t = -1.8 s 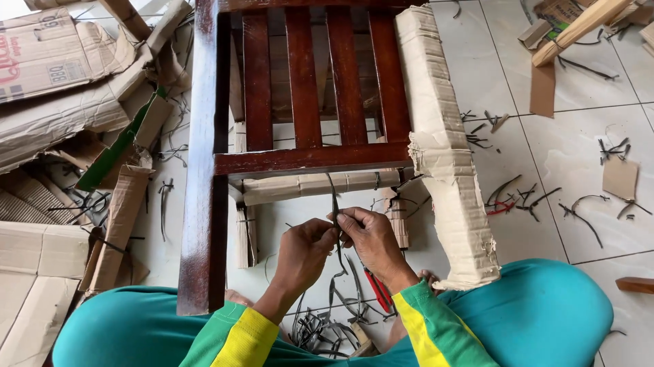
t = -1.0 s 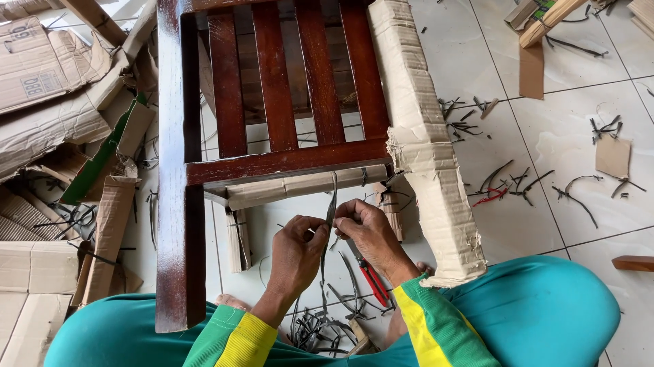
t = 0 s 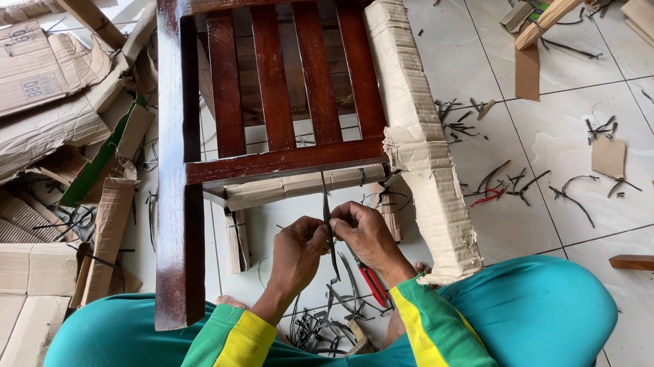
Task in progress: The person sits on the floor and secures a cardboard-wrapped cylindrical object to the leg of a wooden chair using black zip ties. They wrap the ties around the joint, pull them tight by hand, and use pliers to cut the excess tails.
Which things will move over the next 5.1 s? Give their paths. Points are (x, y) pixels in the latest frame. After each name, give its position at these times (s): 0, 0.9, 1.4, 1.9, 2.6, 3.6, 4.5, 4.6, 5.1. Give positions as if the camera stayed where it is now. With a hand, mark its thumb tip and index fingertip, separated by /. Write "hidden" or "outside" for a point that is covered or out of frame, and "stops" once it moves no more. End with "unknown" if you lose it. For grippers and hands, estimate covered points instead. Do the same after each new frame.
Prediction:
black plastic tie strip: (328, 222) (327, 226) (328, 221) (320, 230) (319, 207) (297, 216) (293, 200) (292, 193) (271, 194)
black plastic tie strip: hidden hidden hidden hidden (320, 241) (340, 226) stops
left hand: (325, 226)/(330, 227) (325, 224)/(328, 226) (322, 228)/(326, 227) (286, 250)/(282, 254) (271, 217)/(279, 216) (297, 213)/(299, 215) (263, 197)/(254, 176) stops
right hand: (334, 222)/(330, 219) (332, 223)/(326, 219) (340, 220)/(337, 216) (367, 206)/(366, 204) (358, 213)/(356, 219) (297, 231)/(290, 231) (295, 207)/(286, 211) (296, 204)/(285, 204) (273, 211)/(265, 214)

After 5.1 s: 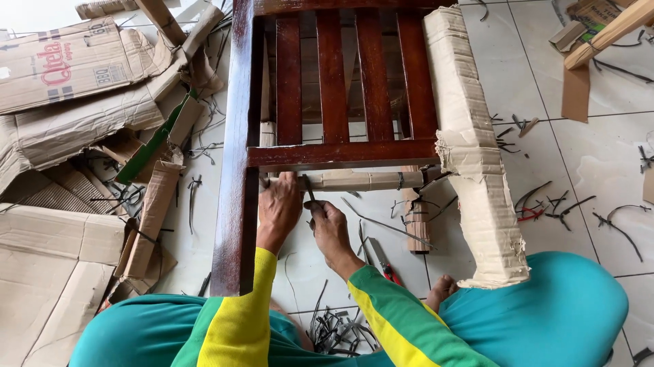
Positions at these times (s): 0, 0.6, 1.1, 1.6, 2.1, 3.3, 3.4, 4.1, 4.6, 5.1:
left hand: (297, 195)/(293, 177) (298, 196)/(298, 182) (296, 199)/(300, 184) (293, 191)/(291, 181) (295, 199)/(298, 197) (306, 189)/(309, 195) (308, 190)/(309, 193) (310, 193)/(306, 193) (300, 197)/(304, 187) (279, 199)/(283, 201)
right hand: (311, 205)/(304, 208) (297, 205)/(306, 185) (304, 210)/(296, 210) (305, 202)/(303, 216) (296, 200)/(299, 212) (302, 198)/(296, 210) (302, 199)/(297, 209) (306, 199)/(301, 210) (302, 199)/(300, 207) (308, 200)/(300, 205)

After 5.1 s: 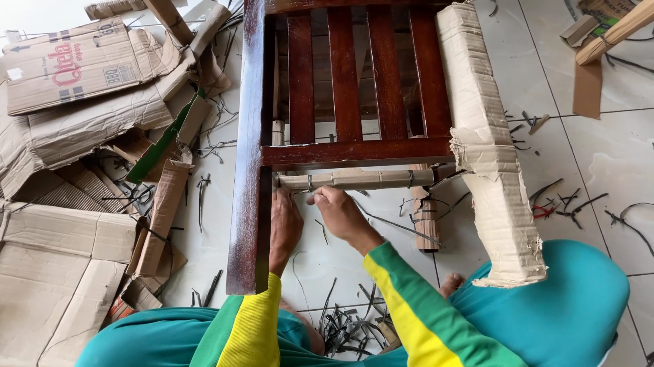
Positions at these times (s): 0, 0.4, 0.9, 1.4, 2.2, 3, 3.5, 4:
left hand: (289, 196)/(292, 198) (302, 223)/(308, 213) (314, 202)/(321, 202) (305, 185)/(317, 190) (307, 191)/(295, 175) (314, 190)/(312, 183) (299, 191)/(291, 180) (302, 193)/(292, 180)
right hand: (318, 197)/(309, 202) (303, 173)/(298, 176) (311, 161)/(304, 167) (320, 162)/(315, 173) (318, 189)/(319, 189) (310, 192)/(305, 193) (316, 185)/(314, 194) (312, 188)/(309, 192)

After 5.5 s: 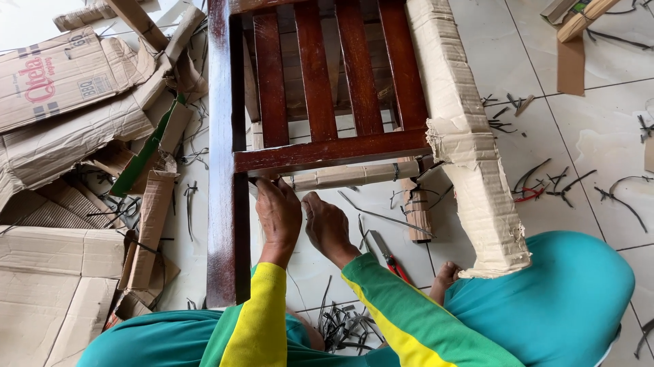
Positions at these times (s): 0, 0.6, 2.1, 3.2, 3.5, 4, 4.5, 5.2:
red utility knife: (389, 259) (389, 259) (389, 259) (389, 259) (407, 269) (373, 248) (316, 220) (328, 234)
left hand: (279, 184)/(274, 178) (281, 187)/(290, 178) (285, 189)/(294, 191) (302, 182)/(306, 198) (288, 192)/(296, 200) (288, 200)/(286, 204) (290, 205)/(292, 209) (287, 210)/(293, 216)
right hand: (307, 204)/(305, 206) (312, 207)/(302, 211) (303, 165)/(299, 166) (306, 220)/(303, 223) (366, 234)/(377, 229) (367, 261)/(372, 253) (312, 234)/(314, 222) (327, 252)/(328, 244)

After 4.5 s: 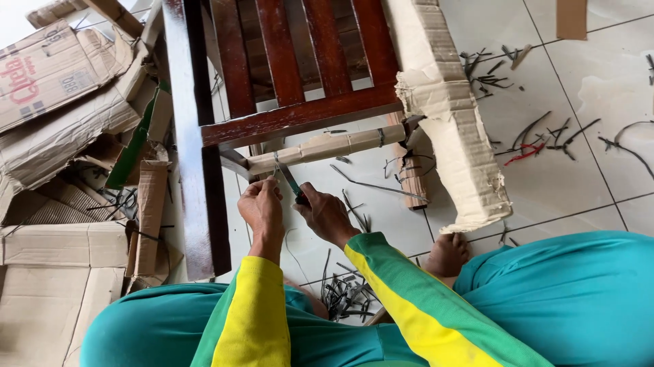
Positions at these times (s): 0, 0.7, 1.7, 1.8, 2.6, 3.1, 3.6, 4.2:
red utility knife: (297, 192) (312, 206) (387, 185) (391, 205) stops
black plastic tie strip: (373, 186) (373, 186) (373, 186) (373, 186) (337, 206) (345, 172) (352, 171) (334, 177)
left hand: (275, 180)/(277, 184) (272, 186)/(279, 191) (296, 187)/(292, 185) (299, 187)/(296, 185) (323, 177)/(324, 173) (345, 193)/(351, 191) (326, 167)/(325, 139) (320, 167)/(323, 149)
right hand: (299, 207)/(300, 196) (317, 224)/(318, 216) (368, 204)/(370, 196) (388, 196)/(384, 182) (338, 209)/(338, 210) (337, 175)/(333, 189) (346, 172)/(337, 174) (329, 164)/(323, 165)

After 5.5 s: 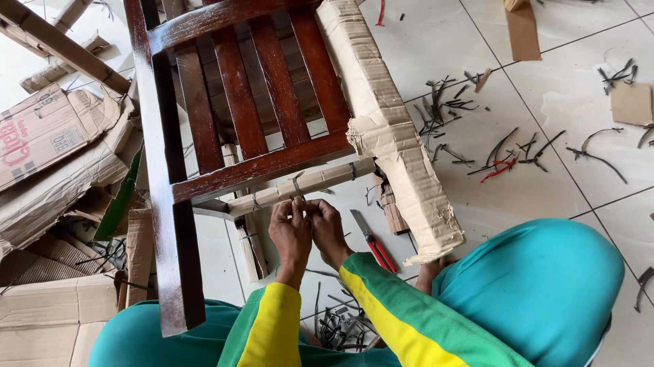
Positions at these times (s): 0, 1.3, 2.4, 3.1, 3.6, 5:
left hand: (298, 200)/(302, 206) (289, 204)/(296, 214) (286, 191)/(299, 201) (303, 201)/(298, 203) (288, 203)/(283, 200) (292, 205)/(294, 197)
right hand: (306, 205)/(295, 208) (300, 192)/(303, 195) (301, 206)/(295, 215) (302, 210)/(300, 218) stops

